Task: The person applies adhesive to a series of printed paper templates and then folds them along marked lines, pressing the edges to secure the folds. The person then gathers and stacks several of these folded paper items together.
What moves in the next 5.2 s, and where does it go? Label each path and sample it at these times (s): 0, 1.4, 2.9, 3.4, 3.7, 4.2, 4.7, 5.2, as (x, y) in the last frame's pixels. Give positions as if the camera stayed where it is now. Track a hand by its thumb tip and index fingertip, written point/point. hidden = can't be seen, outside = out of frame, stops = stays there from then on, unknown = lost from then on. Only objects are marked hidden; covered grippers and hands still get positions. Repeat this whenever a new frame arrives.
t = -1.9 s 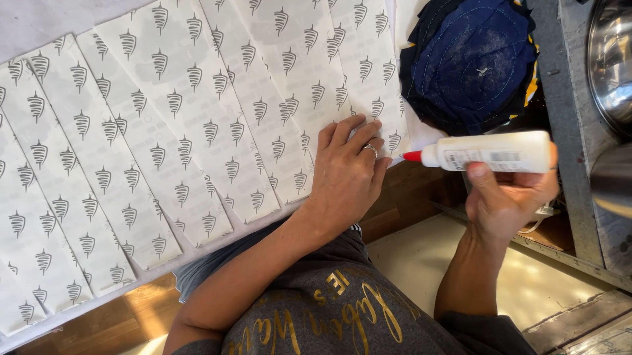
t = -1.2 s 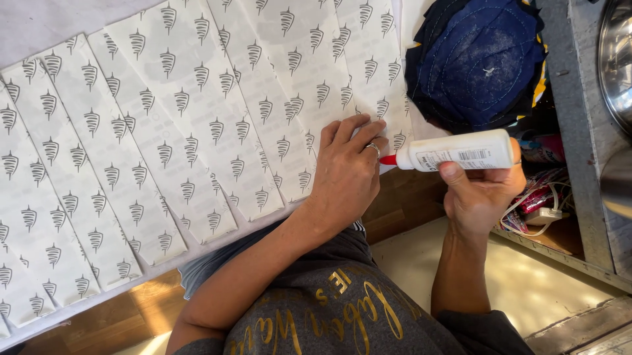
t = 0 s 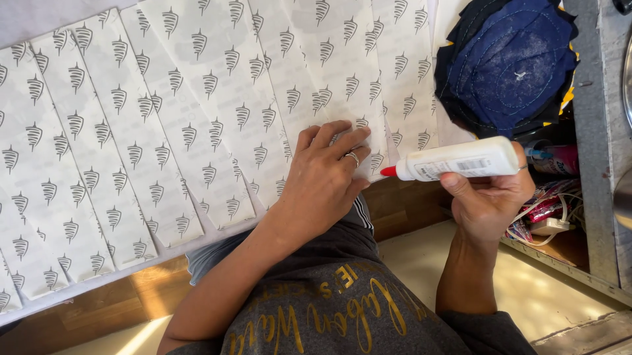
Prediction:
white glue bottle with red tip: (457, 162) (457, 164) (419, 167) (367, 175) (322, 192) (356, 183) (371, 174) (291, 197)
left hand: (363, 180)/(364, 151) (317, 158)/(317, 155) (300, 180)/(315, 168) (268, 200)/(262, 190) (280, 219)/(266, 186) (270, 202)/(265, 187) (246, 199)/(262, 186) (211, 227)/(204, 214)
right hand: (448, 175)/(484, 153) (450, 178)/(474, 154) (411, 180)/(440, 155) (359, 193)/(386, 161) (307, 211)/(323, 180) (349, 198)/(371, 169) (365, 190)/(391, 161) (280, 215)/(298, 182)

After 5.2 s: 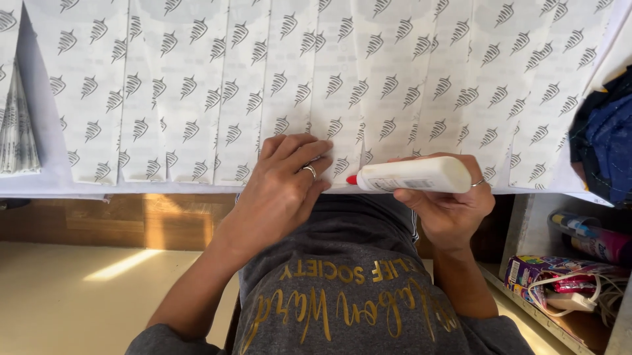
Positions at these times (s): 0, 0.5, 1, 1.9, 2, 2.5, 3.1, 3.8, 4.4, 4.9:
white glue bottle with red tip: (415, 176) (412, 174) (383, 175) (348, 170) (331, 169) (367, 168) (376, 164) (311, 160) (336, 151) (293, 160)
left hand: (328, 176)/(329, 161) (331, 181)/(326, 160) (321, 165)/(330, 163) (278, 185)/(276, 159) (277, 188)/(276, 162) (274, 172)/(272, 166) (252, 170)/(270, 161) (217, 172)/(222, 159) (211, 163)/(214, 152) (225, 189)/(221, 156)
right hand: (397, 189)/(427, 164) (396, 186)/(423, 163) (375, 185)/(400, 163) (332, 187)/(354, 161) (316, 186)/(336, 158) (350, 182)/(378, 157) (365, 177)/(394, 156) (301, 175)/(327, 148) (325, 165)/(352, 145) (284, 177)/(304, 155)

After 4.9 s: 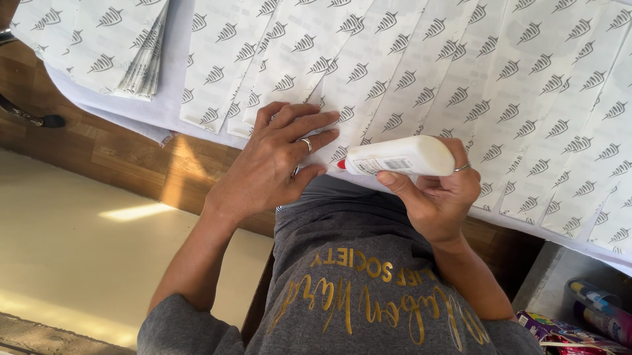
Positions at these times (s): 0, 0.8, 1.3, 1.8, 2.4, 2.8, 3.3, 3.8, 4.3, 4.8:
white glue bottle with red tip: (400, 158) (398, 157) (423, 161) (420, 149) (420, 146) (415, 143) (339, 139) (353, 138) (317, 130) (365, 128)
left hand: (326, 167)/(337, 134) (326, 151)/(337, 134) (307, 147)/(338, 134) (282, 135)/(294, 112) (240, 106)/(238, 77) (273, 133)/(281, 119) (275, 153)/(289, 123) (280, 150)/(290, 121) (269, 137)/(290, 127) (236, 114)/(246, 102)
right hand: (384, 171)/(412, 156) (383, 169)/(409, 153) (407, 172)/(439, 153) (405, 162)/(444, 141) (406, 158)/(444, 140) (401, 157)/(438, 137) (326, 156)/(353, 127) (336, 153)/(363, 126) (304, 147)/(331, 119) (349, 145)/(383, 120)

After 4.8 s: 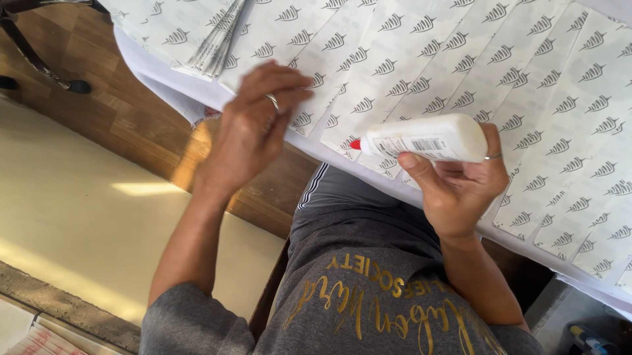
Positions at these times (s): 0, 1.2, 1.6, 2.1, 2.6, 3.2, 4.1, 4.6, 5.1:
white glue bottle with red tip: (425, 139) (350, 110) (323, 107) (360, 105) (325, 89) (253, 70) (250, 69) (301, 75) outside
left hand: (298, 107)/(313, 97) (286, 120)/(288, 100) (270, 108)/(288, 99) (225, 61)/(234, 55) (246, 77)/(238, 82) (212, 103)/(236, 84) (223, 94)/(235, 81) (217, 84)/(242, 82) unknown
right hand: (404, 153)/(444, 134) (333, 129)/(363, 103) (311, 126)/(334, 102) (344, 123)/(379, 99) (312, 112)/(340, 81) (242, 91)/(266, 62) (241, 89)/(265, 63) (286, 99)/(316, 64) (631, 202)/outside

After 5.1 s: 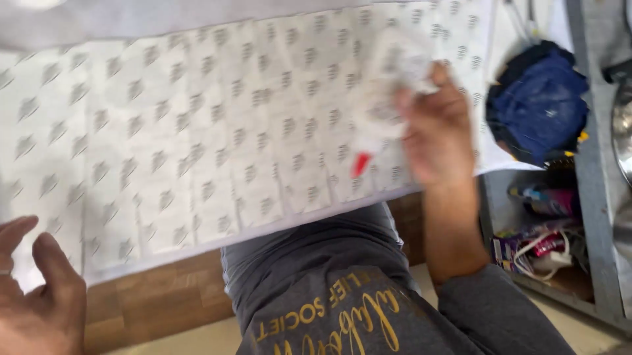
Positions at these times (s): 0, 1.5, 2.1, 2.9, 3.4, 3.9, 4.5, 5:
white glue bottle with red tip: (391, 89) (606, 87) stops
printed white paper template: (459, 84) (518, 52) (511, 56) (503, 61) (500, 71) stops
printed white paper template: hidden (436, 59) (436, 59) (436, 59) (446, 64) (445, 66) (450, 69) (450, 66)
right hand: (394, 101)/(416, 76) (517, 142)/(521, 139) (509, 133)/(523, 133) (519, 126)/(524, 124) (468, 155)/(478, 138) (479, 146)/(478, 142) (470, 136)/(481, 128) (477, 137)/(481, 130)

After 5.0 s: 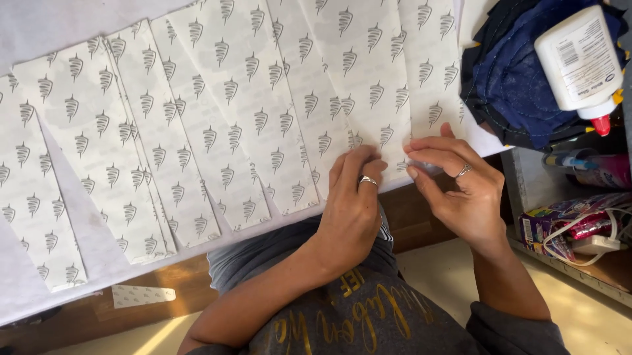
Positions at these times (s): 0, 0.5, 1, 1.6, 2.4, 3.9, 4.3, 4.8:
printed white paper template: (255, 106) (255, 106) (255, 106) (255, 106) (264, 119) stops
printed white paper template: (210, 136) (210, 136) (210, 136) (210, 136) (210, 136) (210, 136) (211, 147) (204, 149)
left hand: (372, 174)/(382, 169) (334, 202)/(332, 189) (329, 198)/(326, 198) (321, 192)/(321, 194) (285, 222)/(280, 211) (235, 239)/(221, 221) (231, 240)/(230, 238) (229, 230)/(222, 231)
right hand: (410, 165)/(410, 159) (357, 199)/(354, 183) (360, 189)/(359, 186) (355, 178)/(356, 177) (304, 212)/(295, 207) (252, 230)/(241, 216) (257, 228)/(252, 226) (242, 220)/(244, 214)

